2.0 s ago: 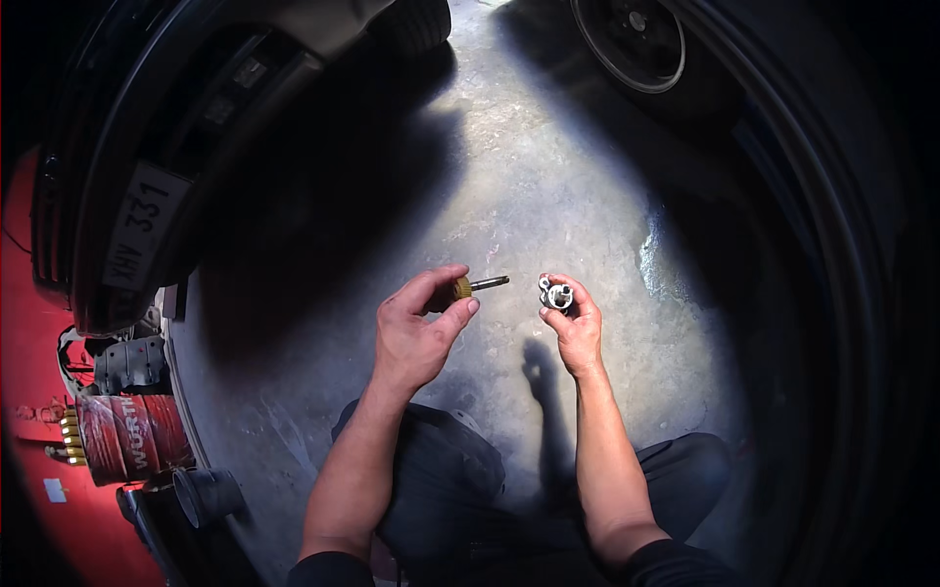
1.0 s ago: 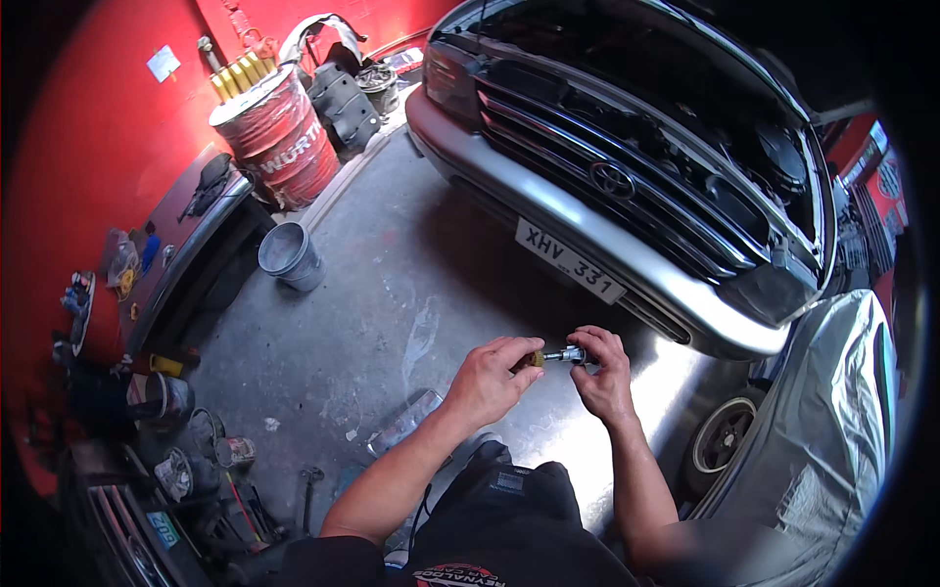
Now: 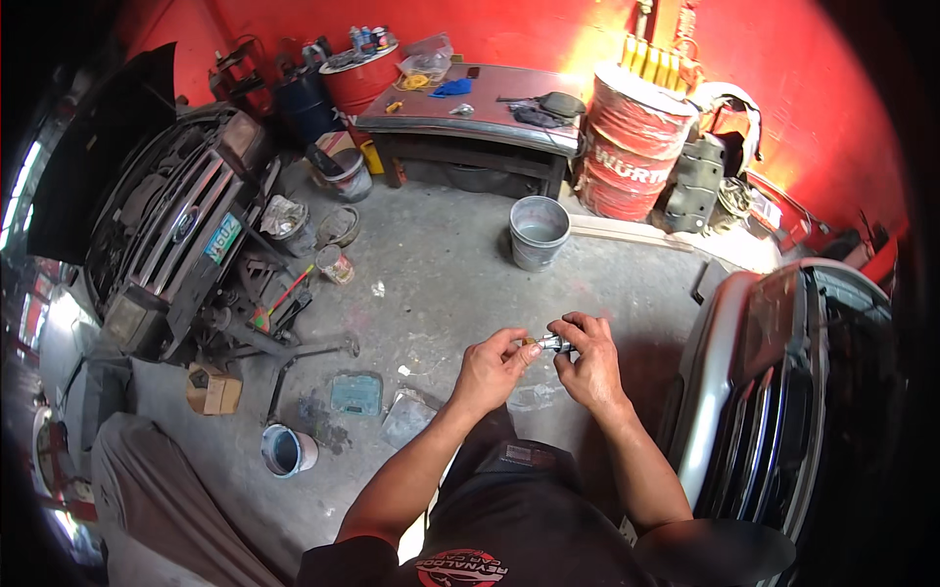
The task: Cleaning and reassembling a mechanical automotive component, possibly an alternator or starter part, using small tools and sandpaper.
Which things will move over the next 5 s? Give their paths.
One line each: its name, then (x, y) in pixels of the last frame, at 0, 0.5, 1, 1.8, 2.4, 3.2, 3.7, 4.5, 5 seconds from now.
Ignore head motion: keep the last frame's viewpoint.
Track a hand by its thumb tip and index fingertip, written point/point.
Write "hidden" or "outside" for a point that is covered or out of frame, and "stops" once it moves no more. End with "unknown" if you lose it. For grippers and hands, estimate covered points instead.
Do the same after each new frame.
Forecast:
stubby yellow-handled screwdriver: (529, 346) (437, 177) (396, 112) (373, 70) (386, 71) (401, 51) (401, 51) (401, 51) hidden
cylindrical metal automotive component: (560, 343) (468, 167) (426, 114) (388, 64) (413, 63) (415, 70) (422, 108) (414, 96) (414, 96)
left hand: (531, 358)/(523, 334) (432, 183)/(427, 171) (394, 114)/(391, 112) (370, 72)/(367, 66) (388, 77)/(389, 79) (397, 96)/(396, 96) (373, 97)/(372, 97) (398, 98)/(394, 97) (391, 121)/(381, 124)
right hand: (566, 353)/(555, 325) (475, 168)/(462, 154) (425, 115)/(418, 109) (375, 66)/(379, 64) (416, 57)/(415, 61) (424, 70)/(421, 72) (422, 103)/(423, 109) (433, 90)/(432, 97) (422, 90)/(425, 96)

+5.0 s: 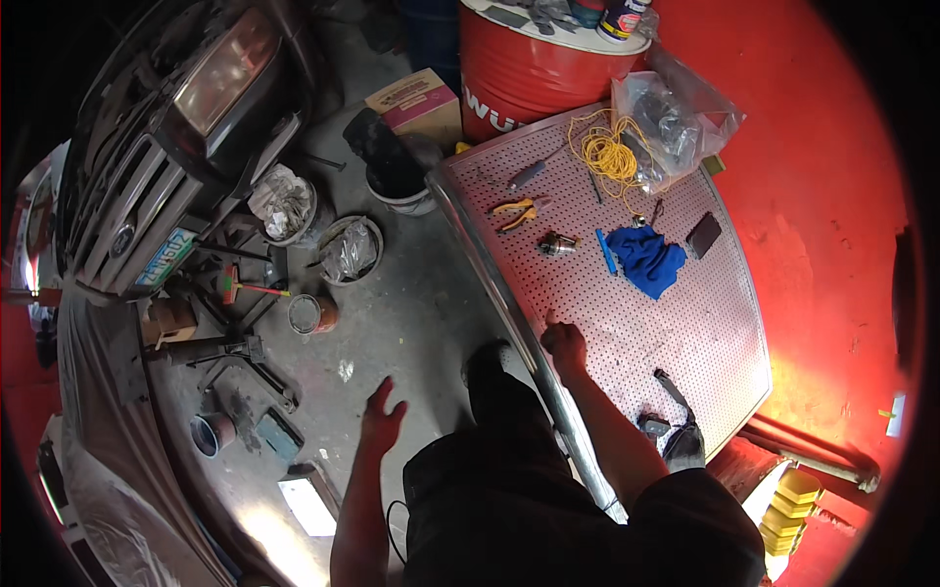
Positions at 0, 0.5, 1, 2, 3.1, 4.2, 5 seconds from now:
metal toolbox with hinged lid: (310, 500) (310, 500) (310, 500) (315, 505) (326, 511) (335, 506) (322, 512)
left hand: (404, 405)/(388, 378) (399, 577)/(395, 577) outside outside (292, 524)/(296, 523) (311, 512)/(309, 508) (291, 506)/(290, 504)
right hand: (554, 321)/(548, 328) (485, 388)/(494, 356) (325, 467)/(319, 450) (287, 518)/(288, 512) (323, 540)/(320, 538) (353, 527)/(348, 521) (347, 531)/(340, 526)

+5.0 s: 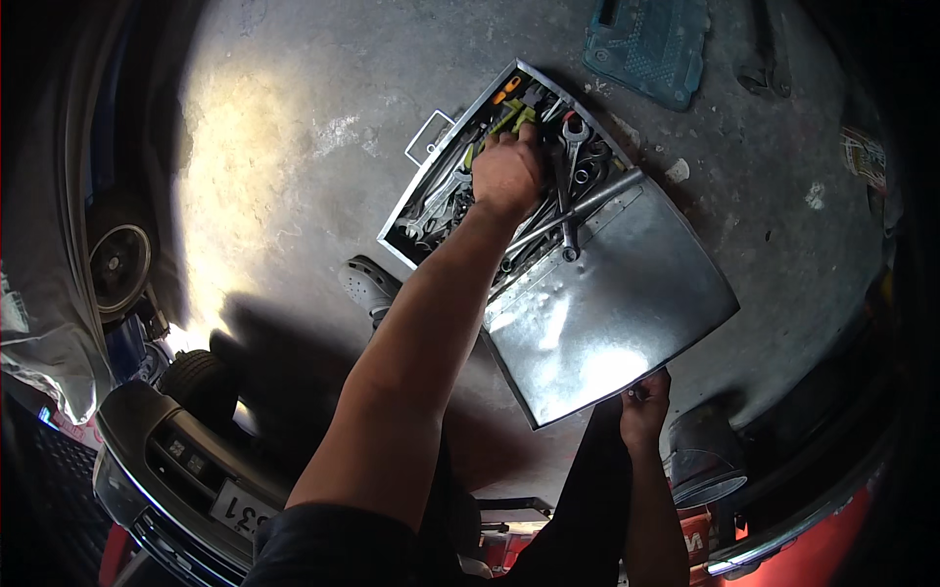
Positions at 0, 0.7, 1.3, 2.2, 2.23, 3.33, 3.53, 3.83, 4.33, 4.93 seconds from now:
long blue-handled screwdriver: hidden (491, 178) (449, 150) (824, 492) (862, 471) hidden hidden hidden hidden hidden
left hand: (534, 149)/(526, 138) (548, 113)/(545, 122) (380, 97)/(384, 121) unknown
right hand: (622, 388)/(635, 372) (581, 392)/(604, 390) (578, 390)/(596, 390) unknown

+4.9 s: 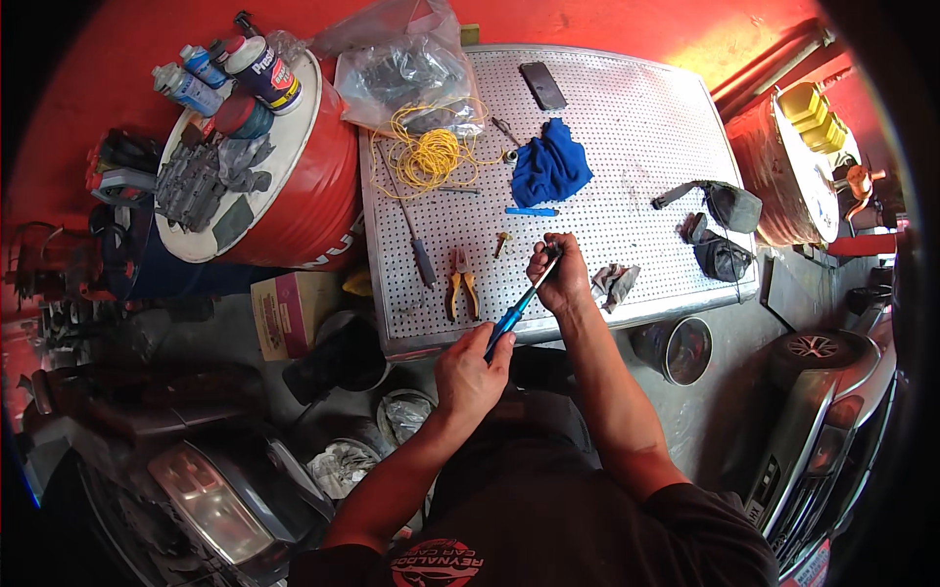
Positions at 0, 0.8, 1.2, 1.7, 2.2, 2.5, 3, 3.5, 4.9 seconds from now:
cylindrical metal automotive component: (552, 255) (580, 259) (571, 240) (596, 246) (623, 233) (609, 247) (601, 243) (605, 226) (607, 224)
long blue-handled screwdriver: (515, 311) (534, 305) (534, 292) (563, 278) (602, 262) (591, 258) (575, 249) (590, 236) (586, 244)
left hand: (509, 337)/(493, 327) (517, 332)/(510, 311) (531, 317)/(516, 303) (559, 290)/(539, 291) (588, 268)/(577, 300) (583, 270)/(576, 270) (566, 271)/(560, 249) (575, 257)/(575, 232) (571, 262)/(567, 238)
right hand: (554, 233)/(549, 240) (584, 239)/(577, 243) (575, 219)/(573, 224) (601, 229)/(599, 232) (625, 227)/(621, 230) (616, 234)/(609, 237) (612, 224)/(598, 226) (615, 210)/(612, 211) (621, 205)/(620, 217)

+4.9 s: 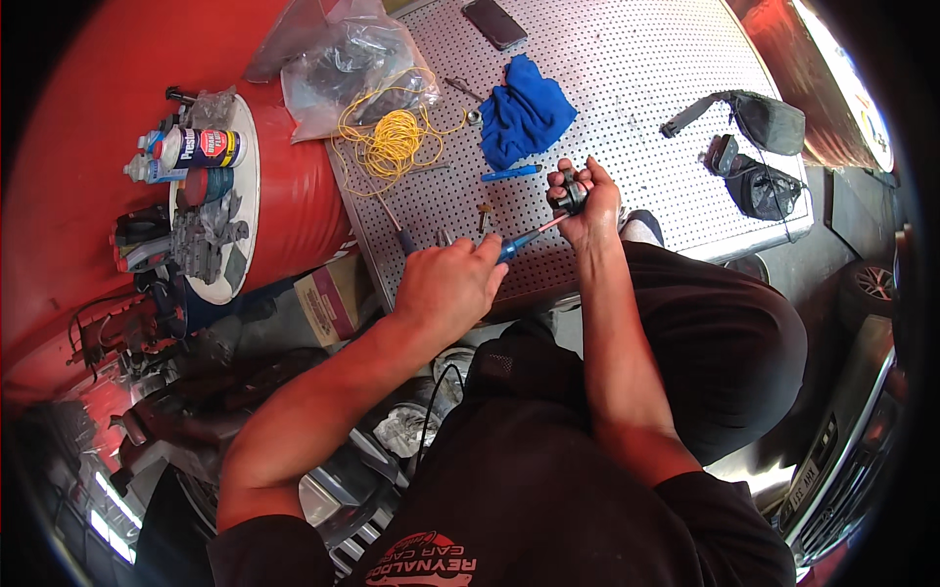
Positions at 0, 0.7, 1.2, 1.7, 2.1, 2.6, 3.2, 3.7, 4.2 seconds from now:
cylindrical metal automotive component: (570, 192) (600, 186) (612, 190) (581, 227) (571, 237) (561, 251) (593, 241) (622, 221) (649, 187)
long blue-handled screwdriver: (517, 244) (534, 259) (480, 263) (501, 245) (465, 313) (460, 360) (486, 348) (535, 281) (597, 204)
left hand: (496, 272)/(490, 242) (518, 269)/(512, 250) (487, 283)/(471, 276) (487, 274)/(483, 260) (455, 343)/(446, 319) (449, 388)/(438, 366) (471, 371)/(457, 347) (501, 314)/(501, 305) (563, 238)/(563, 230)
right hand: (593, 159)/(588, 179) (616, 159)/(614, 172) (642, 169)/(627, 179) (579, 195)/(566, 203) (568, 198)/(562, 206) (564, 210)/(573, 215) (595, 199)/(618, 200) (626, 180)/(647, 185) (656, 154)/(671, 161)

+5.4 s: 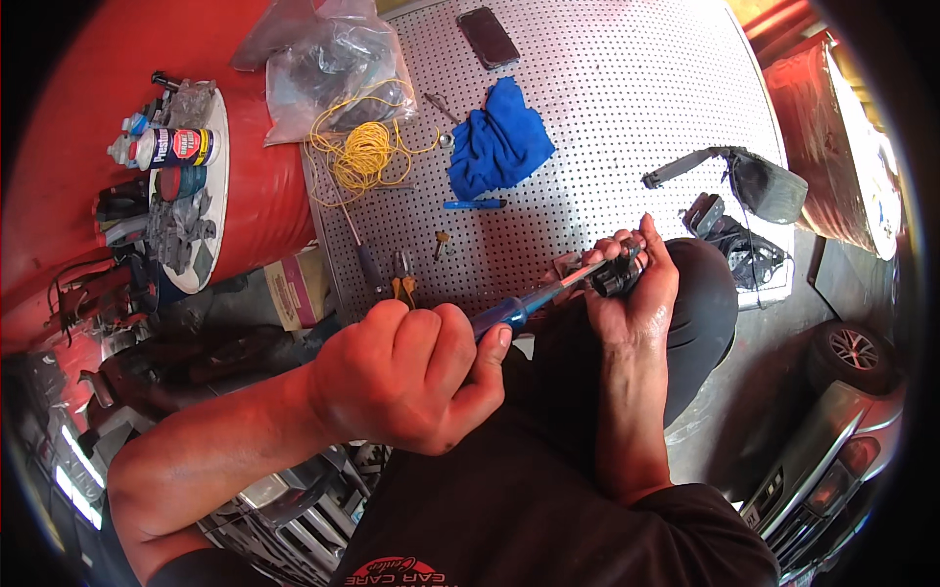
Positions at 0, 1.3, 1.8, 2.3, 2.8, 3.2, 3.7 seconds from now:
cylindrical metal automotive component: (617, 271) (589, 316) (594, 331) (599, 307) (603, 294) (612, 286) (611, 261)
long blue-handled screwdriver: (517, 310) (451, 381) (451, 402) (480, 413) (494, 388) (513, 371) (499, 351)
left hand: (478, 332)/(482, 329) (432, 363)/(433, 389) (432, 432)/(433, 419) (451, 435)/(444, 411) (438, 403)/(445, 389) (456, 388)/(466, 368) (483, 384)/(475, 379)
right hand: (654, 216)/(642, 241) (642, 263)/(619, 296) (651, 289)/(627, 318) (651, 265)/(628, 296) (643, 252)/(624, 278) (649, 245)/(635, 267) (650, 216)/(634, 240)

